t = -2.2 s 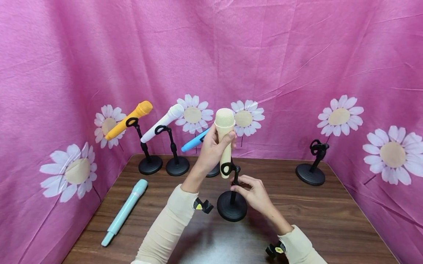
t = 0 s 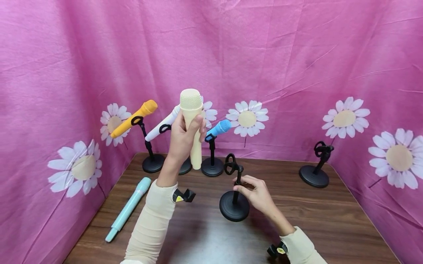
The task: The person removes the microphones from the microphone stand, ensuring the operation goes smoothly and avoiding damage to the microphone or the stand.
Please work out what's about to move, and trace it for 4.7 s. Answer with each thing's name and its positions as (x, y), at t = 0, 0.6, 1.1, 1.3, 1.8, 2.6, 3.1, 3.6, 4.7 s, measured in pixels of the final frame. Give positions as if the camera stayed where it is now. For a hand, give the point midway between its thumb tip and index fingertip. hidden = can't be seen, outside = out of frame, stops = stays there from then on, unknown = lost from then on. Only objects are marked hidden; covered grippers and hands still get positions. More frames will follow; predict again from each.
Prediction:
cream microphone: (194, 128) (178, 138) (172, 147) (170, 150) (166, 161) (158, 180) (154, 188) (150, 194) (146, 206)
left hand: (206, 113) (191, 124) (185, 134) (183, 138) (179, 147) (172, 164) (169, 172) (164, 181) (158, 193)

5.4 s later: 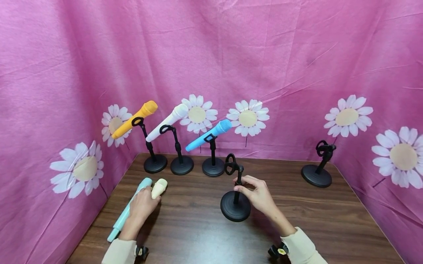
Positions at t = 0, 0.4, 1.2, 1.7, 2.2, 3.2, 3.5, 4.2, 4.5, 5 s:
left hand: (157, 199) (156, 199) (155, 198) (158, 189) (193, 174) (238, 160) (239, 163) stops

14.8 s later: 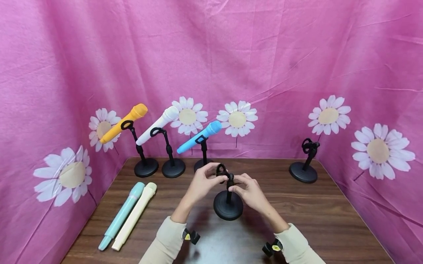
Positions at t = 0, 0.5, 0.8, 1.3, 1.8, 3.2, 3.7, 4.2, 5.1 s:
black microphone stand: (229, 195) (229, 195) (229, 195) (229, 195) (230, 194) (257, 177) (266, 171) (273, 166) (276, 159)
left hand: (230, 174) (230, 173) (230, 173) (230, 173) (231, 173) (214, 156) (206, 149) (200, 144) (198, 141)
right hand: (232, 187) (232, 185) (232, 185) (231, 188) (232, 187) (264, 168) (273, 161) (280, 156) (283, 149)

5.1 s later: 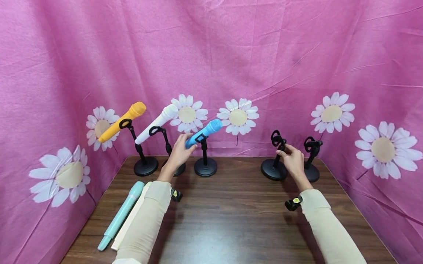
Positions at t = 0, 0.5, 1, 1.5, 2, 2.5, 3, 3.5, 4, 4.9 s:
blue microphone: (200, 136) (200, 136) (200, 136) (200, 136) (200, 136) (200, 135) (201, 135) (202, 136) (206, 139) (217, 148)
black microphone stand: (205, 158) (205, 158) (205, 158) (205, 158) (205, 158) (205, 158) (205, 159) (206, 160) (208, 163) (216, 174)
left hand: (198, 139) (198, 140) (198, 139) (198, 139) (198, 139) (198, 139) (200, 138) (202, 140) (205, 144) (216, 153)
right hand: (285, 148) (285, 148) (288, 149) (249, 155) (223, 150) (209, 146) (206, 146) (208, 148) (211, 151) (220, 161)

